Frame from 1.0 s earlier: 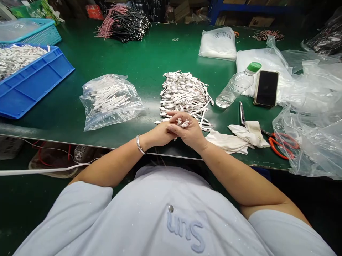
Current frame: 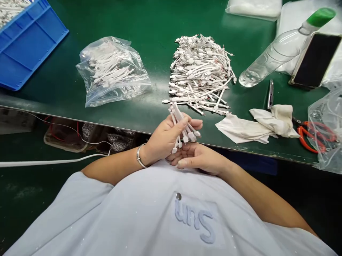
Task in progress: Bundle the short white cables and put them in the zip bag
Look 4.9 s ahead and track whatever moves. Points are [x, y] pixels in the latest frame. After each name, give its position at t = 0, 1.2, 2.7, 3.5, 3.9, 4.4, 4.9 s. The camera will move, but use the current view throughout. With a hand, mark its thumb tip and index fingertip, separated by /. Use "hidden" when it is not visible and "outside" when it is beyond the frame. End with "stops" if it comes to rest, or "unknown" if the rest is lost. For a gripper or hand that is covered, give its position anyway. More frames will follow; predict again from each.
bunch of short white cables: [183, 129] [178, 121] [194, 129] [181, 128] [181, 131] stops
left hand: [193, 118]/[193, 123] [182, 114]/[184, 111] [204, 127]/[210, 130] [187, 118]/[189, 115] [186, 123]/[188, 116] [186, 125]/[190, 115] [185, 124]/[190, 114]
right hand: [179, 164]/[172, 158] [184, 140]/[188, 151] [188, 147]/[174, 145] [191, 145]/[186, 149] [198, 139]/[197, 147] [200, 137]/[196, 145] [198, 138]/[194, 146]

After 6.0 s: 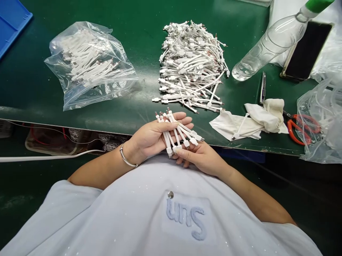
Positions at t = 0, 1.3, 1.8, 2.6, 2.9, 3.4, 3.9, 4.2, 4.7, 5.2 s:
bunch of short white cables: [175, 134] [177, 128] [176, 129] [174, 133] [172, 128] [180, 132] [180, 132] [182, 130] [181, 132] [179, 133]
left hand: [179, 125]/[184, 115] [178, 120]/[184, 109] [178, 120]/[185, 110] [176, 125]/[184, 114] [174, 117]/[181, 107] [185, 146]/[197, 143] [180, 141]/[197, 141] [183, 142]/[198, 140] [181, 143]/[201, 137] [159, 156]/[160, 147]
right hand: [174, 152]/[174, 157] [173, 151]/[174, 156] [169, 151]/[170, 158] [192, 141]/[190, 151] [184, 152]/[185, 159] [183, 165]/[175, 161] [205, 199]/[181, 187] [207, 210]/[180, 194] [210, 184]/[186, 170] [184, 139]/[172, 147]

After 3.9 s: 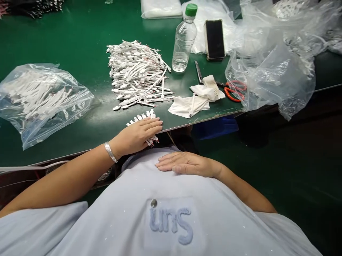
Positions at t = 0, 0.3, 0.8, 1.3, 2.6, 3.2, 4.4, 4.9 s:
bunch of short white cables: [146, 128] [146, 126] [146, 128] [144, 129] [144, 132] [145, 133] [172, 111] [172, 109]
crumpled white wiping cloth: [208, 89] [208, 89] [208, 89] hidden hidden hidden [205, 84] [182, 103]
left hand: [148, 136]/[163, 130] [151, 135]/[163, 128] [151, 137]/[165, 126] [131, 155]/[134, 148] [148, 135]/[149, 152] [150, 136]/[148, 152] [175, 117]/[181, 120] [176, 118]/[182, 121]
right hand: [174, 170]/[156, 171] [176, 177]/[157, 178] [174, 156]/[160, 157] [148, 132]/[144, 144] [145, 143]/[145, 152] [144, 144]/[145, 152] [205, 82]/[205, 88] [184, 103]/[178, 106]

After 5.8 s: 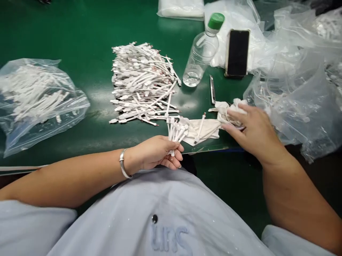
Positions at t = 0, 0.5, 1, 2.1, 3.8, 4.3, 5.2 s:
bunch of short white cables: [176, 135] [72, 135] [51, 123] hidden hidden hidden hidden
crumpled white wiping cloth: [231, 114] [231, 116] [231, 119] hidden hidden [242, 19] [211, 128]
clear plastic bottle with green cap: [203, 52] [203, 52] [203, 52] [203, 52] hidden [208, 63] [211, 66]
left hand: [184, 146]/[185, 152] [85, 144]/[87, 149] [57, 121]/[51, 114] [248, 104]/[216, 111] [189, 143]/[186, 141] [188, 145]/[188, 140] [186, 144]/[187, 140]

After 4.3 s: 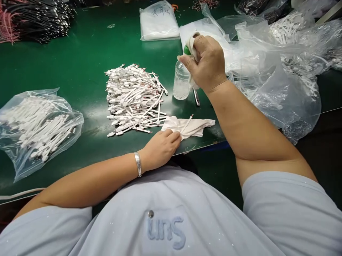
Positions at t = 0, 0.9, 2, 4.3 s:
crumpled white wiping cloth: [193, 44] [196, 127] [189, 128] [202, 124]
left hand: [178, 145]/[179, 141] [177, 145]/[178, 142] [180, 142]/[177, 143] [54, 155]/[63, 155]
right hand: [180, 55]/[186, 50] [200, 129]/[193, 132] [195, 129]/[188, 131] unknown

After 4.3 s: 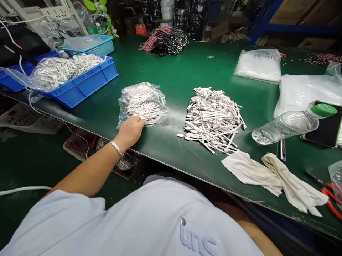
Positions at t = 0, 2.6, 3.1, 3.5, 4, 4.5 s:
bunch of short white cables: hidden hidden hidden hidden [208, 118] [212, 110]
left hand: [144, 124]/[144, 127] [194, 138]/[198, 133] [201, 129]/[207, 125] [205, 128]/[202, 127] [211, 134]/[207, 126] [221, 122]/[201, 124]

